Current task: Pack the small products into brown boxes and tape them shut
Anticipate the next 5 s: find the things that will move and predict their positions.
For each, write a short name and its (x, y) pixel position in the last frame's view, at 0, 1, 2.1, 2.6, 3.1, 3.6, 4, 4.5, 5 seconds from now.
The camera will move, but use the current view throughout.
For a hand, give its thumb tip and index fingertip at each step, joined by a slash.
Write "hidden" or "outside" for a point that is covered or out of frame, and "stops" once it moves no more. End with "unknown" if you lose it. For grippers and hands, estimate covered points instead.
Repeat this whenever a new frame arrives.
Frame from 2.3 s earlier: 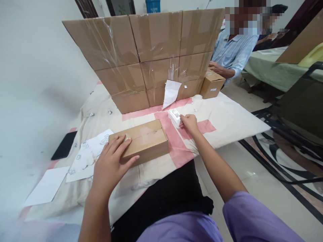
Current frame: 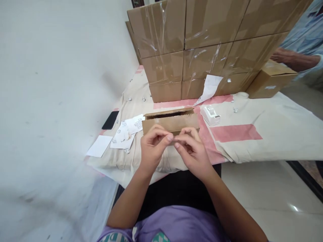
brown cardboard box with a torn flap: (171, 122) (170, 128) (168, 127) (167, 126) (163, 124) (168, 122) stops
white folded sticker sheet: (209, 88) (209, 88) (209, 88) (209, 88) (209, 88) (208, 86) (220, 101) (218, 100) (220, 103)
strip of clear tape: (174, 138) (167, 118) (165, 117) (158, 121) (156, 119) (157, 121) (159, 120) stops
left hand: (173, 136)/(172, 138) (166, 118)/(165, 119) (165, 113)/(161, 116) (160, 121)/(157, 107) (149, 122)/(149, 109) (149, 121)/(148, 112) (151, 118)/(150, 112) stops
right hand: (176, 144)/(173, 143) (174, 123)/(171, 114) (174, 121)/(172, 115) (171, 122)/(170, 114) (169, 121)/(168, 116) (206, 93)/(199, 93) (224, 107)/(225, 110) (212, 101)/(215, 102) (222, 101)/(223, 103)

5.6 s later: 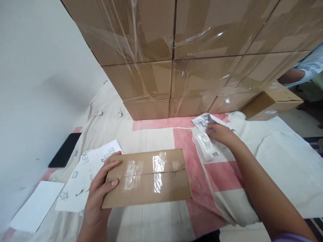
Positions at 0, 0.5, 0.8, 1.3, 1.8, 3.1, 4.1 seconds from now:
brown cardboard box with a torn flap: (147, 177) (148, 177) (147, 176) (147, 173) (146, 171) (143, 166) (143, 166)
white folded sticker sheet: (208, 122) (209, 123) (209, 122) (213, 119) (216, 118) (224, 119) (213, 125)
left hand: (118, 176)/(120, 163) (119, 177)/(120, 164) (118, 177)/(120, 164) (119, 176)/(121, 164) (119, 175)/(121, 165) (226, 117)/(235, 93) (217, 130)/(211, 126)
right hand: (208, 133)/(207, 133) (211, 134)/(210, 134) (213, 134)/(213, 135) (214, 127)/(215, 128) (220, 123)/(219, 123) (223, 127)/(220, 127) (222, 126)/(218, 126)

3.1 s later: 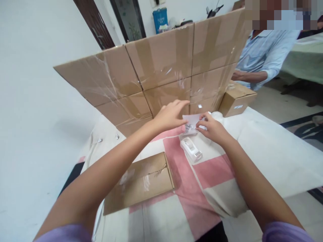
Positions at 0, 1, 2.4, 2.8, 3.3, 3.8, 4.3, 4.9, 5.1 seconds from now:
white folded sticker sheet: (192, 123) (193, 129) (198, 130) (199, 130) (197, 129) (195, 124) (194, 124) (194, 132) (194, 132)
small white sticker: hidden hidden (219, 121) (222, 118) (217, 120) (214, 117) (210, 118) (211, 117) (206, 122)
left hand: (188, 121)/(191, 103) (197, 132)/(193, 129) (208, 122)/(207, 123) (206, 122)/(201, 126) (203, 125)/(198, 126) (196, 129)/(193, 130) (197, 128)/(195, 124) (176, 124)/(172, 126) (123, 161)/(122, 161)
right hand: (197, 128)/(197, 129) (199, 128)/(196, 129) (220, 118)/(217, 121) (224, 115)/(221, 119) (219, 118)/(218, 120) (214, 116)/(214, 119) (211, 118)/(212, 120) (211, 116)/(213, 118) (206, 122)/(207, 122)

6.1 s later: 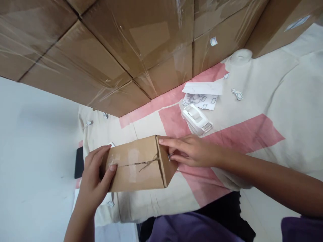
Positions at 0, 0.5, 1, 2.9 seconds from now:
brown cardboard box with a torn flap: (140, 163) (140, 163) (141, 163) outside
left hand: (113, 162)/(111, 146) (114, 162)/(111, 146) (114, 163)/(111, 147) (127, 160)/(131, 154)
right hand: (172, 155)/(158, 143) (173, 155)/(161, 135) (171, 156)/(170, 157) outside

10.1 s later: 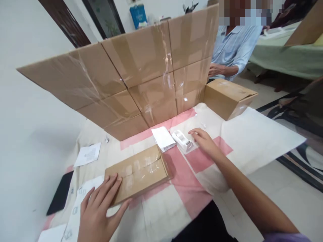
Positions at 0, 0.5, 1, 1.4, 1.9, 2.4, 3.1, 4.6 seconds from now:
brown cardboard box with shiny tape patches: (137, 173) (137, 173) (137, 173) (137, 173) (137, 173) (137, 173) (137, 173) (128, 171)
strip of clear tape: hidden hidden hidden hidden (192, 145) (190, 146) (189, 168) (118, 176)
left hand: (125, 196)/(120, 180) (123, 195)/(116, 177) (202, 149)/(198, 135) (193, 140)/(184, 129) (192, 141)/(183, 129) (190, 143)/(185, 131) (191, 169)/(191, 164) (108, 178)/(103, 167)
right hand: (191, 134)/(188, 135) (185, 136)/(187, 142) (185, 138)/(185, 141) (187, 136)/(191, 140) (189, 143)/(197, 149) (188, 143)/(195, 149) (192, 174)/(196, 178) (149, 164)/(134, 163)

